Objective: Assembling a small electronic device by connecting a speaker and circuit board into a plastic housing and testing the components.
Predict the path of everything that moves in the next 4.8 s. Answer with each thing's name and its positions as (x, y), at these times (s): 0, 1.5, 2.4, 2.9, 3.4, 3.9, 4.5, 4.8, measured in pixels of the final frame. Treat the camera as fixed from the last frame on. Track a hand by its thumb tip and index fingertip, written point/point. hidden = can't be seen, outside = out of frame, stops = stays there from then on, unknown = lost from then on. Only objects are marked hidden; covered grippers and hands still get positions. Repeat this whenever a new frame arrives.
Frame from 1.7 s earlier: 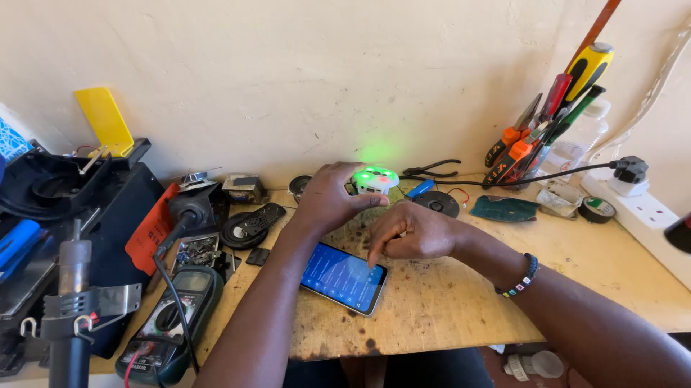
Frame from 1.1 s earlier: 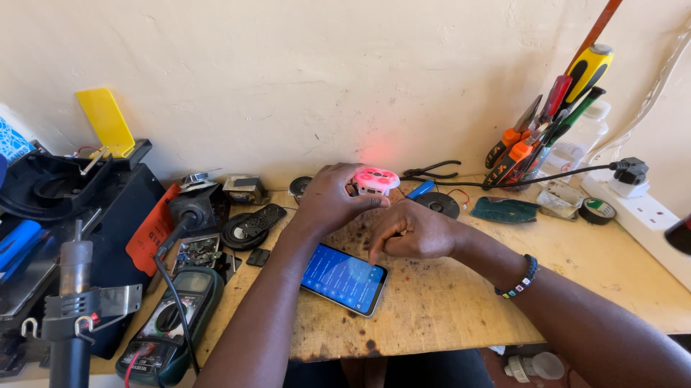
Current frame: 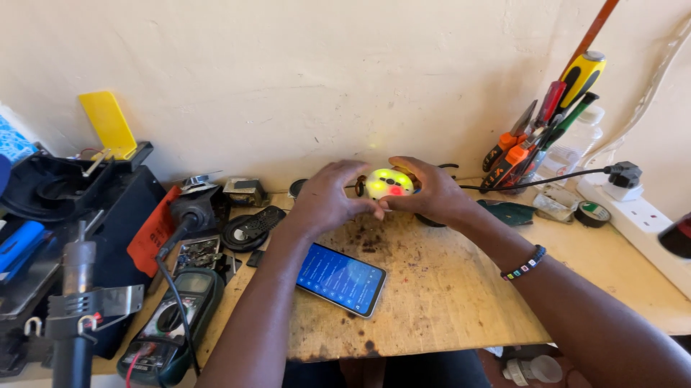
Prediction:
small round speaker with metal frame: (297, 188) (323, 160) (329, 175) (330, 176) (329, 177) (330, 178) (329, 178) (305, 164)
left hand: (386, 208)/(370, 165) (338, 176)/(313, 140) (334, 193)/(325, 160) (340, 193)/(323, 161) (347, 194)/(324, 160) (348, 197)/(330, 162) (346, 196)/(328, 162) (333, 178)/(301, 155)
right hand: (380, 204)/(393, 158) (382, 207)/(390, 156) (382, 210)/(386, 157) (384, 221)/(381, 168) (381, 213)/(383, 162) (388, 208)/(385, 159) stops

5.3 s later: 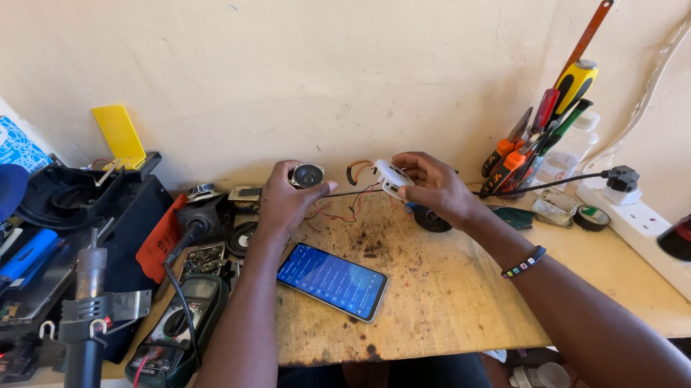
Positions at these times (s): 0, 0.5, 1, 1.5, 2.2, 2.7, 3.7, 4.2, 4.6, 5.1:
white round LED housing with circuit board: (392, 180) (397, 172) (403, 168) stops
small round speaker with metal frame: (307, 176) (311, 179) (318, 179) (329, 181) (334, 184) (336, 185) (333, 186) (334, 187) (331, 184) (302, 186)
left hand: (339, 187)/(306, 169) (337, 191)/(309, 171) (341, 196)/(319, 163) (347, 203)/(332, 162) (348, 210)/(338, 163) (350, 209)/(340, 163) (357, 210)/(340, 165) (360, 209)/(342, 162) (351, 207)/(330, 169) (326, 187)/(296, 188)
right hand: (398, 190)/(395, 158) (411, 181)/(392, 163) (418, 172)/(394, 161) (428, 161)/(395, 162) (429, 158)/(399, 165) (426, 160)/(397, 168) stops

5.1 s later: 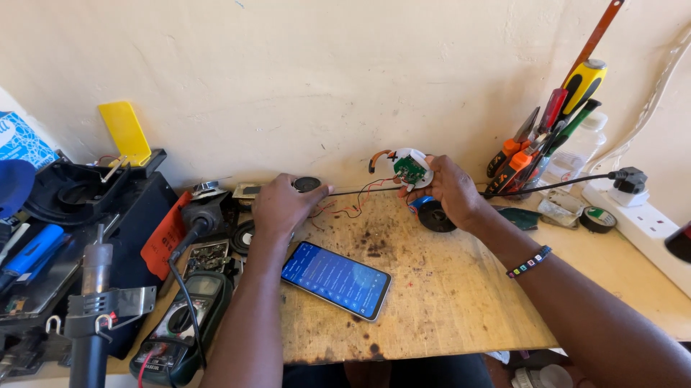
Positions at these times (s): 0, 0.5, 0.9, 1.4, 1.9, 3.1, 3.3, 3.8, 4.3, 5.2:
white round LED housing with circuit board: (411, 169) (409, 169) (410, 170) (410, 171) (410, 170) (382, 211) stops
small round speaker with metal frame: (307, 185) (309, 191) (309, 190) (307, 191) (304, 184) (343, 183) (355, 186) (372, 194) (366, 194) (317, 178)
left hand: (330, 186)/(300, 187) (331, 195)/(298, 196) (328, 196)/(295, 196) (331, 193)/(293, 191) (325, 185)/(294, 184) (334, 169)/(347, 166) (351, 178)/(358, 162) (374, 195)/(373, 169) (376, 203)/(375, 176) (332, 165)/(316, 159)
right hand: (429, 162)/(403, 166) (429, 161)/(401, 170) (427, 162)/(402, 170) (427, 164)/(405, 166) (426, 165)/(406, 168) (388, 214)/(379, 189) (376, 198)/(373, 185) (408, 172)/(404, 174) (308, 145)/(298, 139) (421, 198)/(418, 180)

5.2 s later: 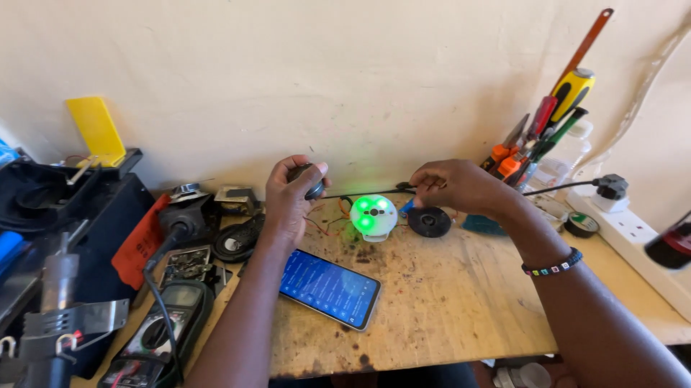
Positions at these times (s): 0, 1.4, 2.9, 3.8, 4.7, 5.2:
small round speaker with metal frame: (307, 181) (335, 194) (350, 201) (346, 198) (344, 197) (338, 192)
black round cooling fan: (430, 222) (423, 193) (447, 210) (491, 205) (506, 229) (506, 228)
left hand: (323, 168)/(306, 160) (359, 187)/(356, 185) (383, 212)/(367, 175) (376, 202)/(361, 170) (374, 204)/(358, 171) (369, 198)/(351, 170)
right hand: (413, 202)/(409, 184) (425, 159)/(395, 178) (426, 184)/(419, 209) (464, 181)/(457, 186) (469, 217)/(456, 220) (443, 192)/(429, 192)

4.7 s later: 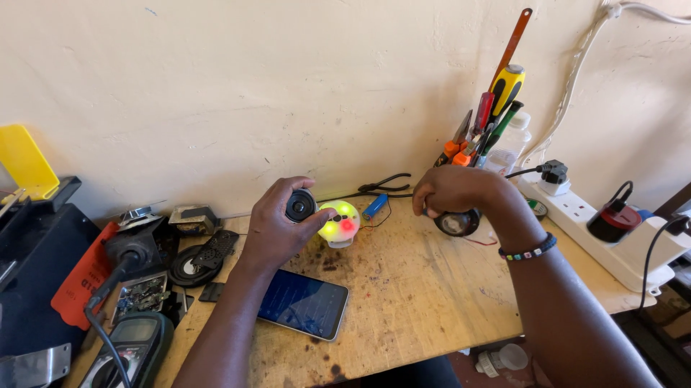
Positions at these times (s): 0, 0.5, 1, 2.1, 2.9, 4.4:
small round speaker with metal frame: (300, 205) (294, 201) (291, 203) (337, 192) (342, 184) (345, 187)
left hand: (331, 209)/(312, 177) (325, 203)/(305, 177) (298, 179)/(299, 176) (333, 197)/(322, 171) (332, 212)/(319, 174) (335, 203)/(322, 170)
right hand: (427, 212)/(416, 216) (401, 190)/(388, 191) (341, 186)/(330, 180) (325, 218)/(322, 177) (331, 210)/(329, 169) (356, 218)/(351, 171)

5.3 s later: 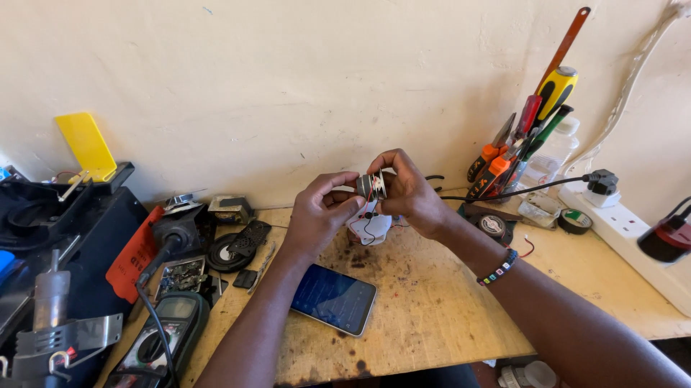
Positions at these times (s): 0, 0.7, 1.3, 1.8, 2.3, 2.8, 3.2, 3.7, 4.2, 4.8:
small round speaker with metal frame: (370, 186) (305, 174) (284, 173) (292, 175) (295, 176) (296, 177) (296, 177) (307, 180) (316, 182) (326, 192)
left hand: (362, 199)/(354, 171) (328, 186)/(309, 163) (310, 177)/(291, 168) (319, 181)/(298, 168) (322, 183)/(300, 169) (322, 182)/(302, 168) (324, 183)/(304, 169) (330, 190)/(310, 166) (337, 195)/(320, 166) (344, 201)/(331, 185)
right hand: (376, 216)/(372, 173) (359, 197)/(361, 166) (341, 273)/(331, 278) (340, 271)/(338, 283) (336, 271)/(340, 285) (338, 270)/(336, 284) (338, 267)/(338, 284) (334, 253)/(338, 269) (371, 184)/(367, 199) (370, 210)/(374, 194)

